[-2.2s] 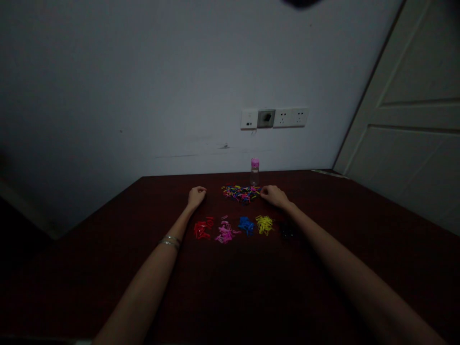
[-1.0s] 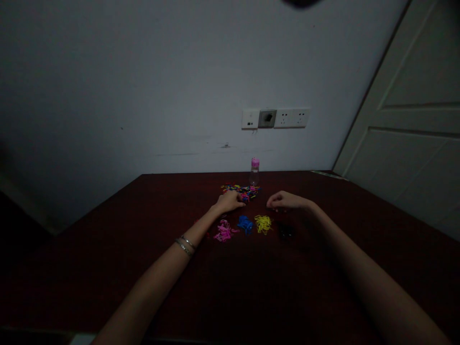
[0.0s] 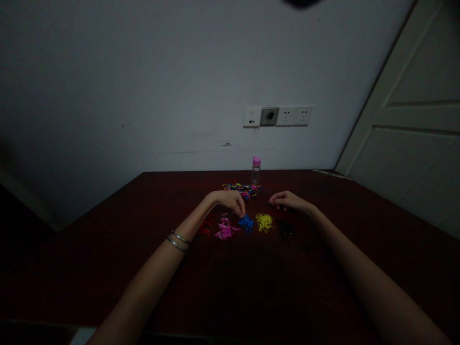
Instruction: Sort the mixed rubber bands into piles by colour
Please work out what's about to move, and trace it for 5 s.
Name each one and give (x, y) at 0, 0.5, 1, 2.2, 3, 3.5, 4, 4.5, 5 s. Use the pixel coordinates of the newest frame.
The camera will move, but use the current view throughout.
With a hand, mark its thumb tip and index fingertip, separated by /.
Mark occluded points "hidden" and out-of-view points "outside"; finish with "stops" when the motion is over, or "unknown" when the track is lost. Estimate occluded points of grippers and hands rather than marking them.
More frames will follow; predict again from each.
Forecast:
red rubber band: hidden hidden hidden (252, 198) (206, 219) hidden hidden hidden hidden
red rubber band: hidden hidden hidden hidden hidden hidden hidden (240, 197) (220, 200)
left hand: (240, 218)/(244, 217) (228, 193)/(228, 196) (220, 191)/(218, 194) (219, 193)/(218, 195) (219, 192)/(218, 195) (224, 194)/(224, 196) (241, 202)/(239, 202) (239, 197)/(240, 199) (215, 199)/(218, 200)
right hand: (273, 203)/(270, 204) (273, 203)/(270, 204) (261, 201)/(260, 202) (252, 198)/(253, 199) (211, 218)/(208, 219) (262, 191)/(261, 194) (272, 195)/(268, 194) stops

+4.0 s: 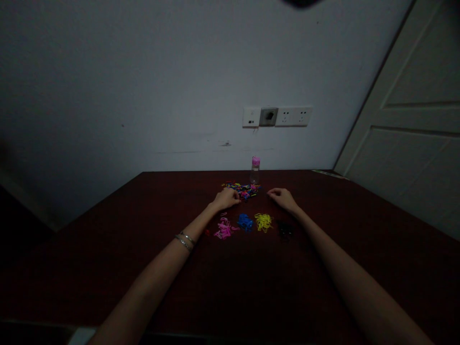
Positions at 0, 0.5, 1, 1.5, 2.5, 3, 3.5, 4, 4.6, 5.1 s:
red rubber band: hidden (239, 197) (219, 200) (235, 195) (203, 214) hidden hidden hidden hidden hidden
black rubber band: hidden hidden hidden hidden (251, 198) (258, 200) (278, 219) hidden hidden hidden
left hand: (240, 202)/(239, 202) (238, 197)/(239, 199) (215, 198)/(217, 200) (233, 196)/(234, 197) (200, 213)/(203, 215) (202, 197)/(200, 200) (208, 188)/(206, 192) (221, 184)/(219, 189) (223, 191)/(221, 193) (225, 195)/(224, 195)
right hand: (271, 194)/(267, 194) (270, 195)/(267, 195) (270, 195)/(268, 195) (251, 198)/(247, 189) (253, 201)/(249, 198) (262, 202)/(258, 200) (285, 222)/(279, 218) (282, 198)/(280, 198) (275, 196)/(275, 195) (276, 197)/(274, 196)

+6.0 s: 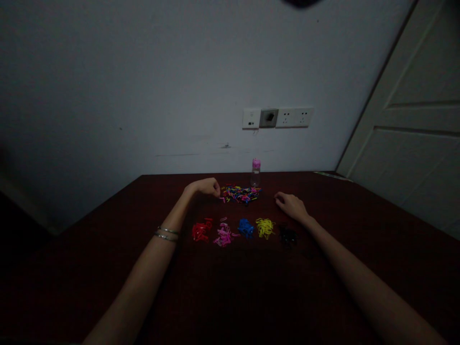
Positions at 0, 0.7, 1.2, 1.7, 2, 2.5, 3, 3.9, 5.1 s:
pink rubber band: (221, 199) (242, 203) (238, 206) (226, 229) hidden hidden hidden hidden hidden
yellow rubber band: hidden hidden hidden hidden hidden hidden (247, 201) (259, 194) hidden
left hand: (216, 197)/(217, 198) (235, 203)/(240, 205) (233, 201)/(238, 203) (226, 195)/(228, 197) (228, 195)/(228, 198) (246, 205)/(244, 203) (243, 206)/(245, 208) (258, 195)/(259, 196) (222, 187)/(223, 188)
right hand: (277, 200)/(275, 199) (246, 211)/(240, 202) (241, 209)/(241, 210) (228, 231)/(226, 230) (242, 207)/(240, 208) (274, 194)/(273, 196) (274, 195)/(273, 197) (274, 195)/(273, 197) (257, 199)/(253, 197)

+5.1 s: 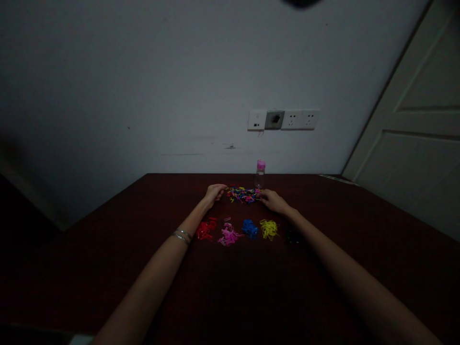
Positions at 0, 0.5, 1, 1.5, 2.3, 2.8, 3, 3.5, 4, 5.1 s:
yellow rubber band: hidden hidden hidden (256, 197) (267, 213) (270, 220) (271, 220) (271, 218) hidden hidden
black rubber band: hidden hidden (258, 195) (257, 195) (269, 194) (278, 203) (284, 213) hidden hidden hidden
left hand: (225, 188)/(227, 188) (226, 188)/(228, 187) (240, 192)/(240, 192) (255, 201)/(257, 201) (264, 211)/(267, 213) (267, 219)/(269, 220) (266, 220)/(270, 221) (268, 218)/(270, 219) (254, 206)/(257, 208) (232, 199)/(232, 201)
right hand: (261, 200)/(257, 199) (263, 200)/(259, 195) (261, 199)/(259, 193) (258, 198)/(255, 191) (271, 197)/(269, 191) (284, 207)/(277, 201) (293, 216)/(283, 212) (294, 217)/(281, 211) (289, 206)/(283, 203) (290, 199)/(287, 198)

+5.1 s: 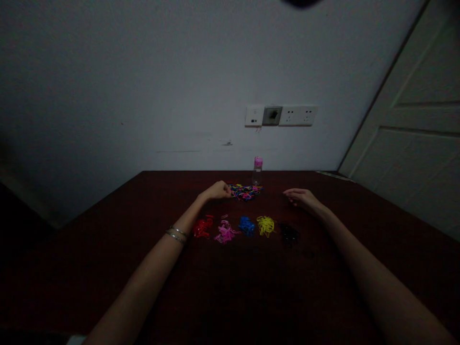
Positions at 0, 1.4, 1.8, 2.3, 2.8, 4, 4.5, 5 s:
blue rubber band: hidden (263, 190) (263, 189) (265, 190) (253, 193) (250, 213) hidden hidden
red rubber band: hidden hidden hidden hidden (250, 192) (247, 192) (204, 216) hidden
left hand: (229, 196)/(229, 198) (233, 188)/(230, 196) (232, 190)/(231, 195) (232, 190)/(231, 196) (251, 190)/(248, 201) (247, 190)/(245, 196) (203, 215)/(204, 216) (223, 199)/(223, 196)
right hand: (287, 195)/(284, 194) (264, 190)/(263, 188) (266, 188)/(266, 189) (268, 191)/(268, 193) (256, 197)/(255, 199) (252, 214)/(250, 215) (258, 206)/(256, 206) (271, 188)/(271, 197)

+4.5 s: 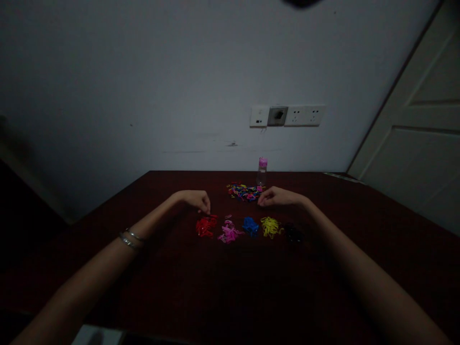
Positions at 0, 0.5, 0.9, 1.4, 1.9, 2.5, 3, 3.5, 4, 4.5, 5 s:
yellow rubber band: hidden hidden (233, 194) (250, 191) (258, 191) (260, 196) (266, 216) hidden hidden hidden hidden
black rubber band: hidden hidden hidden hidden (260, 191) (268, 191) (297, 218) hidden hidden hidden hidden
left hand: (207, 214)/(208, 215) (227, 199)/(227, 196) (232, 196)/(232, 197) (251, 190)/(250, 193) (258, 190)/(259, 194) (259, 194)/(259, 198) (261, 214)/(265, 215) (237, 195)/(238, 196) (239, 200)/(237, 199) (236, 197)/(237, 196) (243, 200)/(241, 197)
right hand: (263, 206)/(260, 207) (275, 189)/(276, 198) (274, 190)/(275, 198) (270, 191)/(267, 194) (263, 195)/(256, 193) (271, 191)/(267, 194) (300, 219)/(299, 219) (294, 214)/(292, 212) (287, 209)/(286, 209) stops

